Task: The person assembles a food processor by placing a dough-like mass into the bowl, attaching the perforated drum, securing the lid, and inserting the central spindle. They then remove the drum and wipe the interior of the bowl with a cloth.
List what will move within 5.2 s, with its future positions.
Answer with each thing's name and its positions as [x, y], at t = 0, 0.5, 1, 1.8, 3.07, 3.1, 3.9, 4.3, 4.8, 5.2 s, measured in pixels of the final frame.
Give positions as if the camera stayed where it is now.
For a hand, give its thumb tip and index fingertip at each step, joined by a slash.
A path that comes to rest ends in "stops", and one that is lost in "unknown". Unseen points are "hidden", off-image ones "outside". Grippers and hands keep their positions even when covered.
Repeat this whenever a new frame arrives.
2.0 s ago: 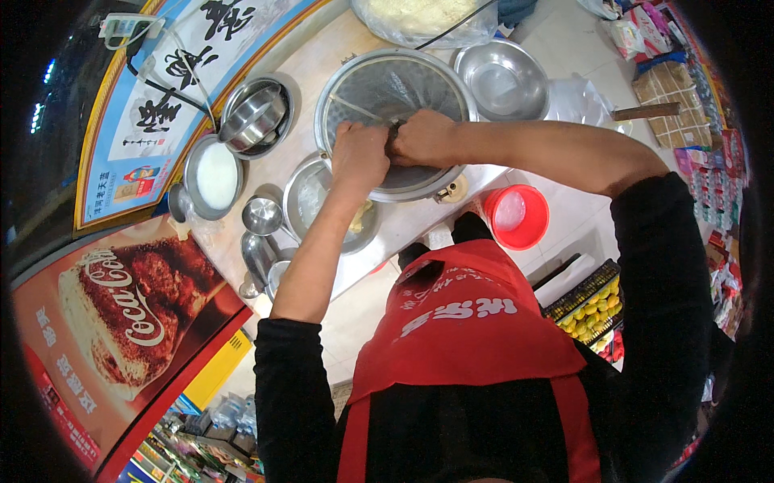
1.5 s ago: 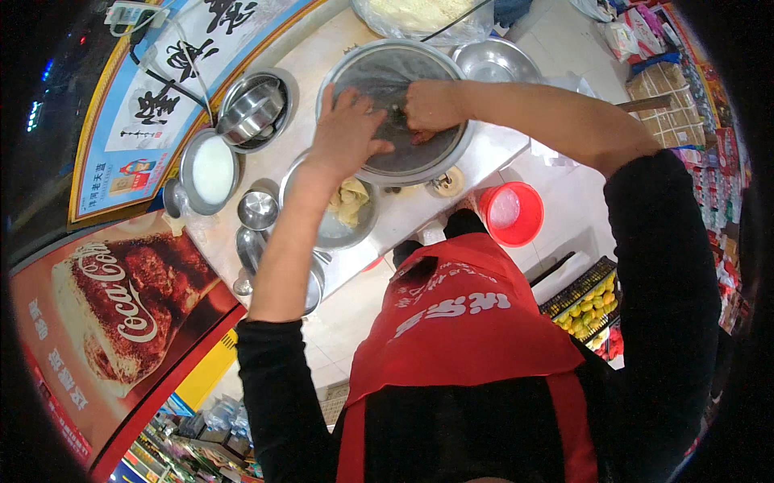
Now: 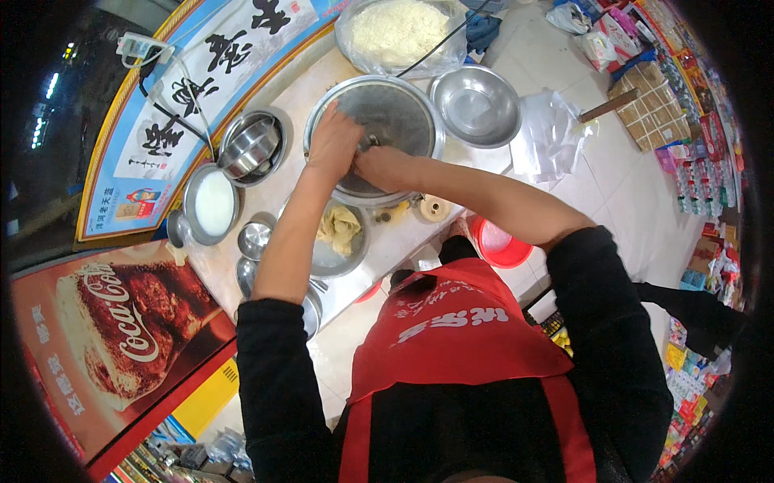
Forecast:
cream-colored soft ring pad: hidden hidden hidden hidden [329, 233] [329, 232] [299, 213] [367, 133] stops
left hand: [349, 136]/[355, 135] [374, 170]/[366, 168] [368, 171]/[368, 173] [369, 165]/[360, 161] [323, 336]/[324, 329] [325, 335]/[326, 328] [296, 221]/[294, 209] [356, 138]/[344, 125] [362, 150]/[355, 127] [359, 151]/[346, 125]
right hand: [362, 175]/[367, 175] [395, 160]/[392, 150] [394, 165]/[391, 157] [462, 146]/[460, 140] [335, 223]/[338, 219] [335, 223]/[337, 219] [321, 222]/[322, 205] [379, 124]/[378, 119] [391, 148]/[391, 147] [388, 148]/[387, 146]

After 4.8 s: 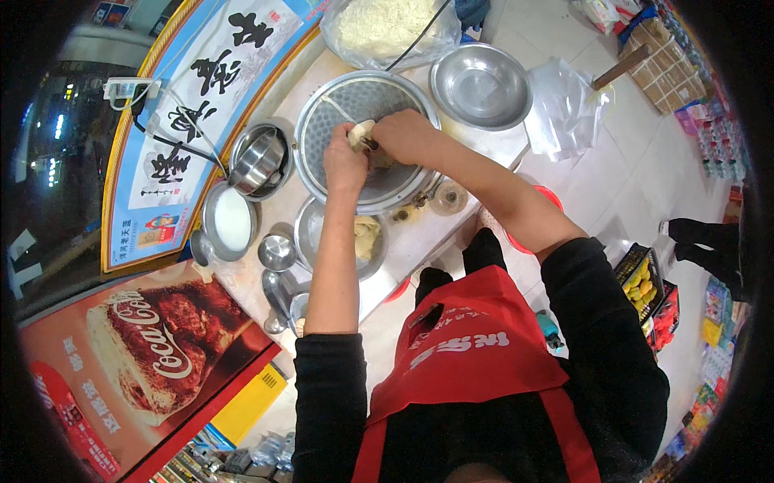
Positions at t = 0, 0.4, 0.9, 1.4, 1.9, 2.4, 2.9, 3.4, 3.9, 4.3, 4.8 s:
round brown grinding stone: [450, 197] [450, 197] [450, 197] [450, 197] [450, 197] [450, 197] [450, 197] [450, 197] [455, 194] [402, 212] [335, 236]
left hand: [360, 152]/[350, 129] [358, 153]/[341, 128] [354, 171]/[353, 134] [358, 175]/[364, 166] [365, 178]/[367, 180] [367, 182]/[379, 169] [365, 178]/[377, 158] [367, 175]/[386, 147] [335, 183]/[357, 156] [326, 326]/[322, 314] [360, 353]/[359, 345]
right hand: [390, 146]/[390, 144] [387, 146]/[386, 143] [388, 146]/[386, 141] [390, 145]/[389, 142] [389, 145]/[388, 141] [385, 143]/[384, 137] [381, 148]/[376, 136] [475, 172]/[468, 165] [456, 209]/[453, 200] [440, 217]/[441, 215] [348, 248]/[342, 234]

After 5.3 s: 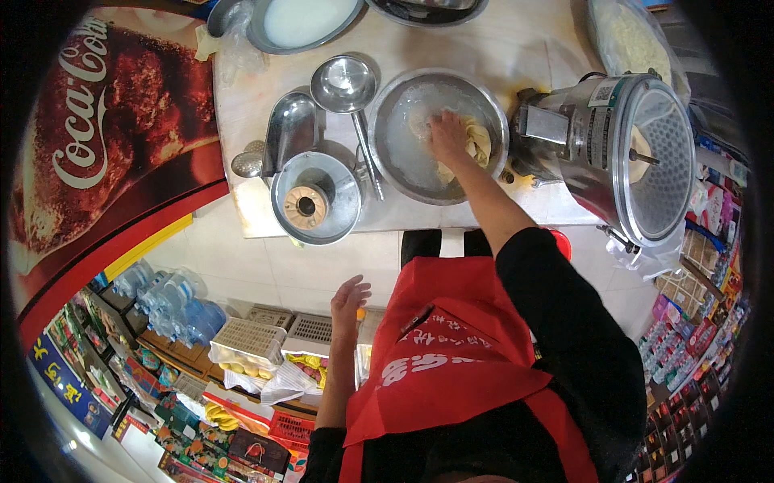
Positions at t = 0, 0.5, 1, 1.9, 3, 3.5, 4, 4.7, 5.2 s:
round brown grinding stone: [423, 124] [422, 137] [419, 143] [429, 137] [441, 129] [442, 133] [409, 141] [514, 195] [622, 228]
yellow cloth: [470, 145] [470, 145] [439, 135] [443, 131] [452, 120] [454, 129] [478, 141] [481, 155] [482, 165]
left hand: [360, 288]/[362, 277] [426, 157]/[409, 145] [409, 158]/[403, 146] [424, 151]/[419, 138] [432, 153]/[426, 140] [429, 148]/[424, 136] [386, 154]/[403, 152] [444, 153]/[459, 140] [516, 150]/[523, 142]
right hand: [427, 137]/[432, 123] [422, 144]/[426, 147] [443, 151]/[437, 131] [447, 133]/[440, 117] [454, 127]/[453, 111] [458, 140]/[455, 117] [445, 162]/[457, 138] [497, 205]/[511, 157] [576, 202]/[587, 177]

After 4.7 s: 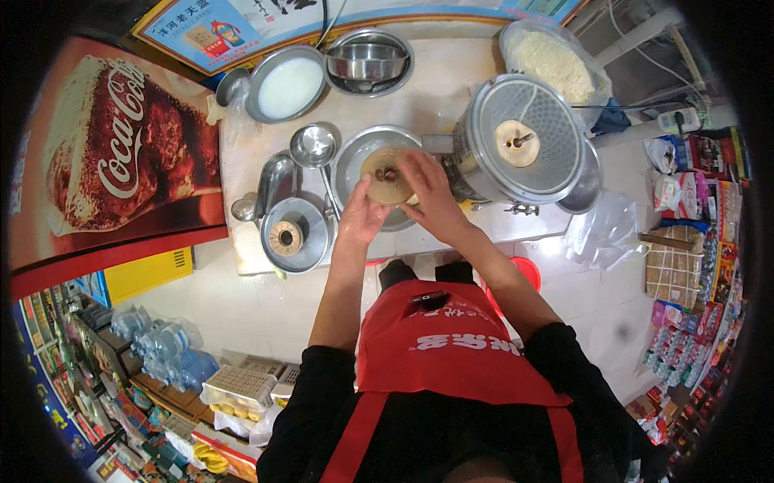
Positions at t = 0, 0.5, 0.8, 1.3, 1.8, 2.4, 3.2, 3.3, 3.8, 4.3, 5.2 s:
round brown grinding stone: [387, 176] [420, 151] [452, 157] [575, 146] [580, 158] [575, 157] [572, 159] [572, 160] [562, 144] [510, 139] [507, 141]
left hand: [364, 174]/[380, 168] [393, 154]/[405, 152] [421, 135]/[437, 141] [534, 133]/[533, 131] [480, 149]/[497, 148] [489, 147]/[509, 151] [483, 149]/[490, 153] [483, 148]/[489, 152] [490, 133]/[507, 129] [480, 125]/[503, 102] [519, 201]/[511, 159]
right hand: [406, 203]/[402, 165] [444, 177]/[452, 160] [479, 191]/[478, 168] [572, 147]/[576, 122] [597, 162]/[576, 140] [605, 169]/[574, 139] [608, 169]/[574, 137] [608, 169]/[574, 137] [577, 151]/[566, 121] [510, 151]/[521, 116] [522, 172]/[519, 163]

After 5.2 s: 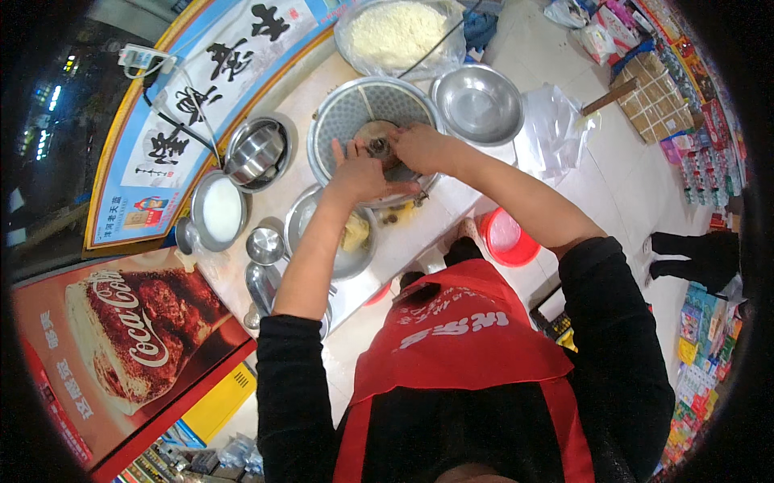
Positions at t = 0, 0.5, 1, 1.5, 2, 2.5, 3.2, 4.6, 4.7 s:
dark metal flange washer: hidden hidden hidden [366, 233] [337, 242] [304, 252] [370, 128] [376, 142] [376, 142]
left hand: [415, 193]/[393, 157] [409, 203]/[390, 157] [303, 239]/[291, 226] [335, 349]/[334, 344] [343, 355]/[344, 349] [342, 314]/[343, 306] [352, 295]/[356, 288] [413, 195]/[389, 149] [412, 198]/[390, 149]
right hand: [412, 159]/[406, 152] [448, 161]/[444, 150] [402, 234]/[398, 218] [367, 240]/[365, 229] [331, 250]/[333, 244] [308, 258]/[305, 249] [380, 140]/[376, 125] [451, 176]/[452, 165] [451, 187]/[452, 177]

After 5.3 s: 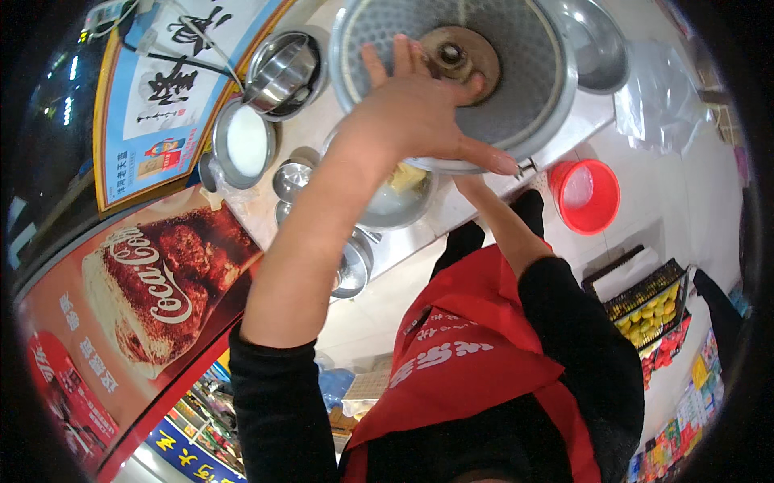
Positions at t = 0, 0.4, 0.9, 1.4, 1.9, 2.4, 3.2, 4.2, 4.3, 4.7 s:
small metal nut: hidden hidden hidden [607, 51] [453, 45] [451, 52] [455, 48] [455, 45] [461, 41] [453, 52]
left hand: [492, 176]/[474, 77] [513, 184]/[478, 81] [517, 168]/[480, 76] unknown
right hand: [450, 160]/[450, 145] [393, 187]/[384, 170] [491, 153]/[494, 148] [608, 59]/[602, 41] [461, 54]/[453, 40] [463, 53]/[447, 46] [457, 58]/[460, 33] [454, 55]/[459, 36] [466, 50]/[468, 36] [494, 55]/[480, 50]

